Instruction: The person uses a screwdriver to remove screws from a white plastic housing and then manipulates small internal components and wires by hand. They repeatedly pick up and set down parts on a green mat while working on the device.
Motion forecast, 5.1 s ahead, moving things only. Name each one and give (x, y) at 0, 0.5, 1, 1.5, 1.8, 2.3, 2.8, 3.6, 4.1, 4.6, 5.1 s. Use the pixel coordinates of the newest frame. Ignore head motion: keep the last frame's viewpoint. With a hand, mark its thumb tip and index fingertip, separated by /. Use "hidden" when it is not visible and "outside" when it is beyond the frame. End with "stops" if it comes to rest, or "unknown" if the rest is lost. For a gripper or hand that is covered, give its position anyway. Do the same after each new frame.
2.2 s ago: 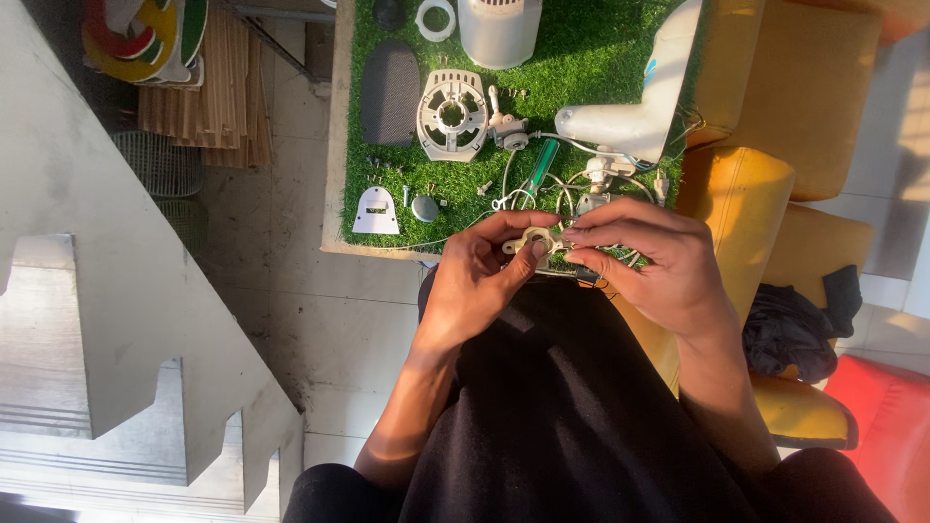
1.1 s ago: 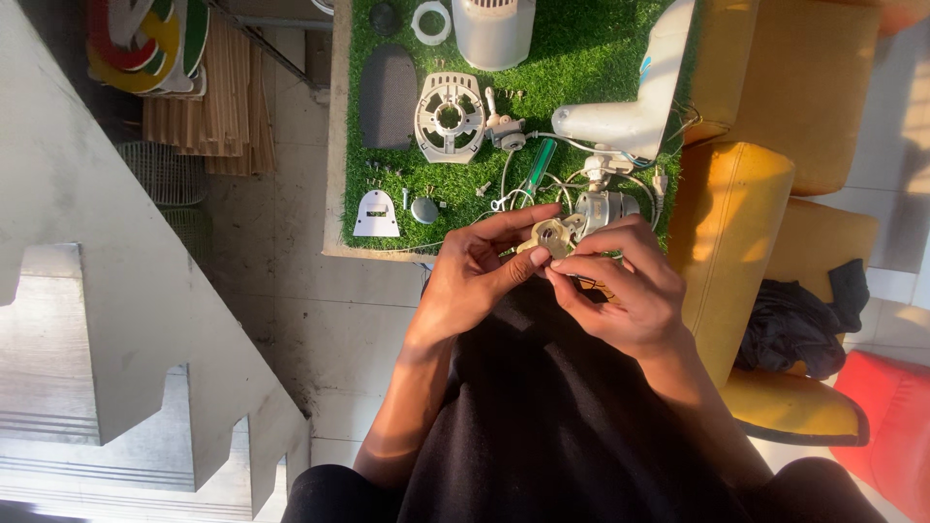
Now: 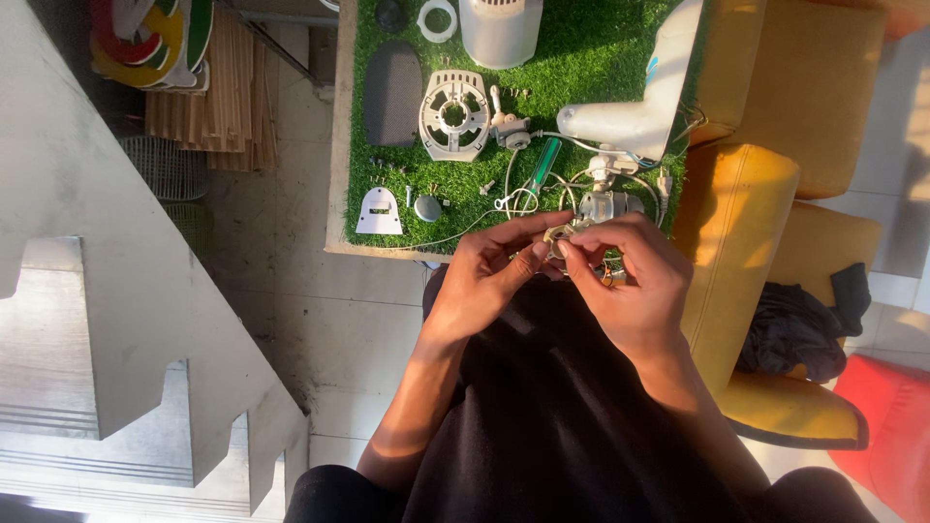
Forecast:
cream plastic switch housing with screw tabs: (559, 238) (545, 242) (495, 276) (463, 270) (454, 256) (450, 238) (462, 218) (473, 212) (487, 220) stops
white ring lever with pull cord: (506, 202) (506, 202) (506, 202) (506, 202) (503, 205) (492, 192) (524, 178) (502, 209) (497, 219) (494, 227) (493, 226)
left hand: (545, 246)/(566, 216) (537, 250)/(546, 225) (497, 275)/(507, 263) (472, 279)/(477, 254) (462, 264)/(467, 237) (460, 247)/(458, 226) (472, 229)/(471, 210) (482, 225)/(473, 194) (478, 226)/(485, 191) (479, 224)/(491, 188) (479, 220)/(493, 188)
right hand: (565, 247)/(578, 234) (547, 258)/(560, 237) (507, 287)/(517, 276) (516, 207)/(513, 197) (509, 202)/(507, 197) (506, 199)/(506, 198) (532, 182)/(529, 177) (521, 216)/(518, 208) (519, 225)/(514, 213) (517, 232)/(516, 200) (515, 231)/(511, 192)

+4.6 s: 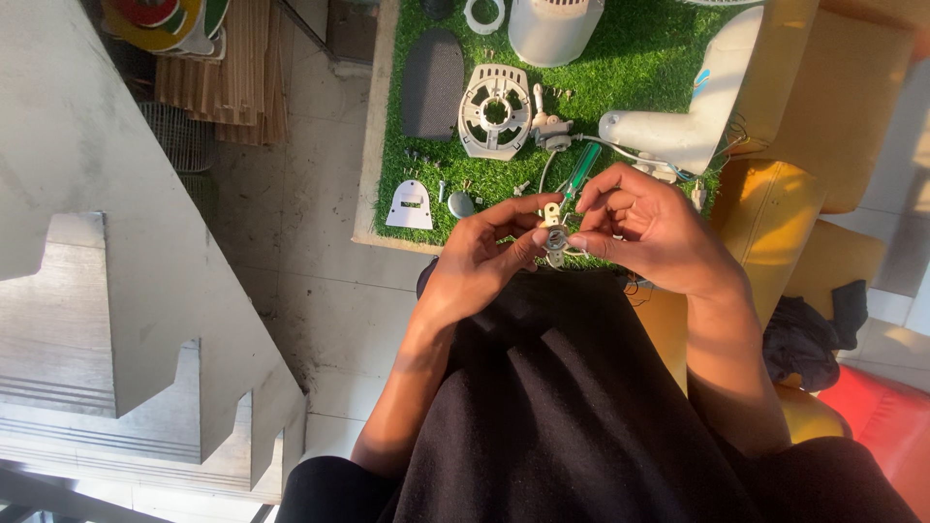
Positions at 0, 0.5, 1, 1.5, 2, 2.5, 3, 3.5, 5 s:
right hand: (582, 247)/(583, 213) (579, 245)/(578, 204) (579, 246)/(578, 206) (577, 247)/(570, 203) (575, 246)/(563, 216) (572, 249)/(561, 222) (568, 248)/(561, 205) (570, 236)/(568, 222) (576, 246)/(580, 224)

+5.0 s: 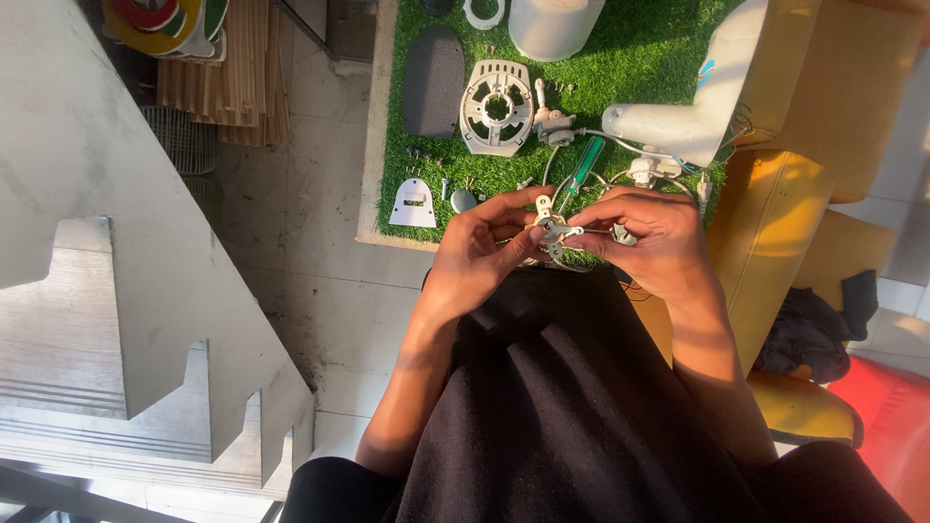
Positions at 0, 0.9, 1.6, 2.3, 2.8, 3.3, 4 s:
left hand: (543, 234)/(550, 192) (552, 237)/(554, 195) (547, 228)/(550, 193) (541, 225)/(545, 190) (534, 216)/(548, 189) stops
right hand: (573, 243)/(577, 221) (574, 236)/(573, 227) (565, 227)/(574, 232) (561, 227)/(573, 226) (565, 228)/(579, 230) (566, 231)/(577, 235) (576, 229)/(578, 233)

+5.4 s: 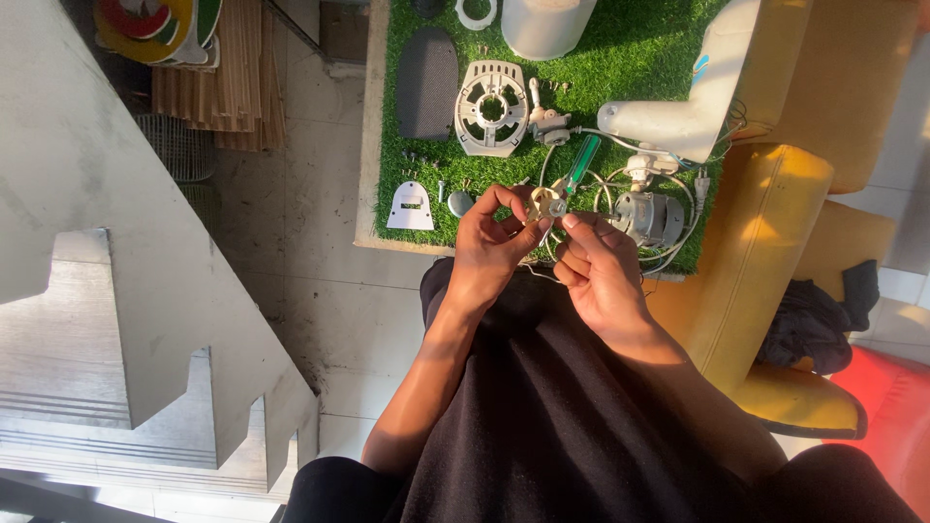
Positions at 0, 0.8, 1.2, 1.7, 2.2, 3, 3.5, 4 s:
cream plastic switch housing with screw tabs: (543, 205) (539, 204) (541, 227) (541, 226) (542, 226) (548, 229) (551, 234) (557, 232)
white ring lever with pull cord: (558, 209) (549, 216) (552, 221) (555, 225) (589, 200) (590, 215) stops
left hand: (545, 225)/(523, 218) (524, 208)/(534, 195) (530, 214)/(544, 211) (542, 230)/(548, 217) (534, 236)/(536, 216) (526, 227)/(530, 215) (513, 211)/(516, 206) (548, 229)/(553, 205)
right hand: (571, 221)/(571, 230) (565, 227)/(556, 233) (567, 231)/(573, 218) (569, 232)/(571, 212) (596, 211)/(596, 215) (578, 221)/(595, 220) stops

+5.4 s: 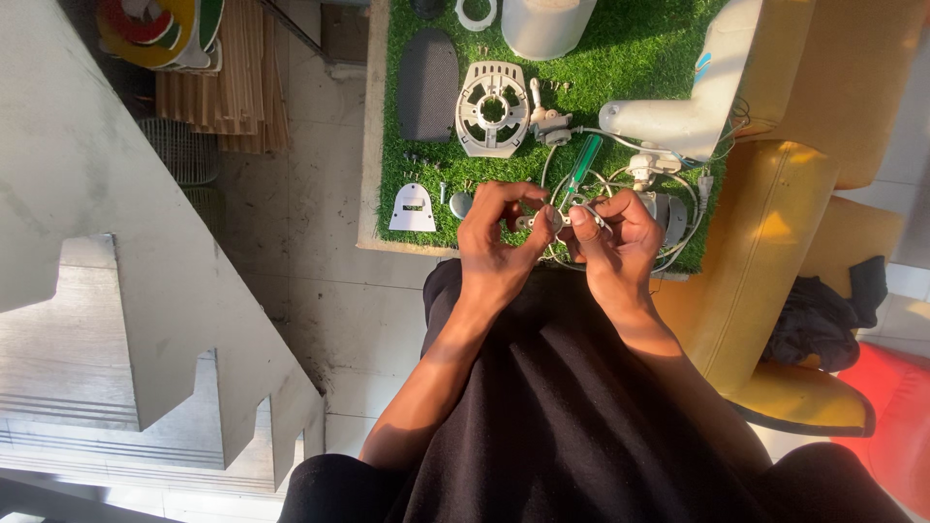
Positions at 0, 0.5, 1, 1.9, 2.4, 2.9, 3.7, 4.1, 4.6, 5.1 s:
cream plastic switch housing with screw tabs: (548, 222) (550, 229) (549, 226) (549, 220) (554, 221) (551, 227) (557, 258) (555, 245) stops
white ring lever with pull cord: (589, 211) (589, 210) (589, 211) (589, 209) (590, 210) (585, 223) (591, 240) (590, 225) stops
left hand: (551, 214)/(539, 203) (542, 240)/(544, 215) (528, 240)/(534, 222) (545, 248)/(524, 254) (553, 238)/(544, 209) (551, 241)/(544, 215) (543, 270)/(546, 244) (546, 253)/(550, 218) (536, 247)/(543, 232) (540, 247)/(553, 218)
right hand: (576, 212)/(593, 224) (576, 212)/(593, 223) (576, 212)/(592, 223) (578, 212)/(595, 224) (581, 214)/(596, 225) (575, 224)/(590, 231) (575, 240)/(595, 243) (579, 230)/(601, 233) stops

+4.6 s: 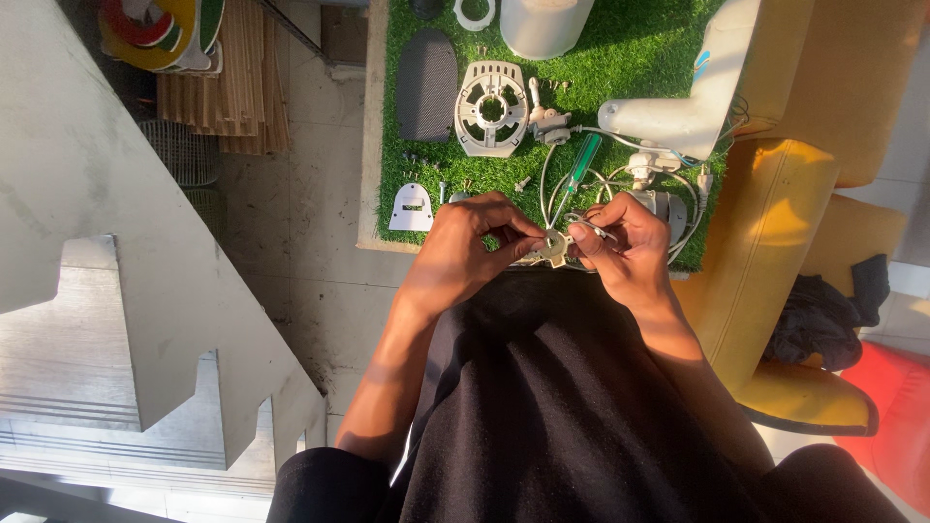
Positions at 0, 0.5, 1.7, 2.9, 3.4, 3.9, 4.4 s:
cream plastic switch housing with screw tabs: (552, 247) (551, 245) (550, 245) (554, 211) (543, 222) (546, 231) (545, 232)
white ring lever with pull cord: (584, 222) (583, 224) (582, 225) (592, 209) (567, 226) (556, 236) (555, 234)
left hand: (535, 247)/(542, 232) (539, 246)/(552, 217) (538, 245)/(552, 215) (551, 219)/(548, 195) (551, 224)/(541, 195) (545, 235)/(552, 199) (536, 237)/(551, 195)
right hand: (575, 230)/(594, 231) (575, 229)/(593, 233) (572, 228)/(590, 232) (584, 208)/(595, 206) (568, 239)/(580, 256) (564, 250)/(578, 267) (566, 245)/(587, 270)

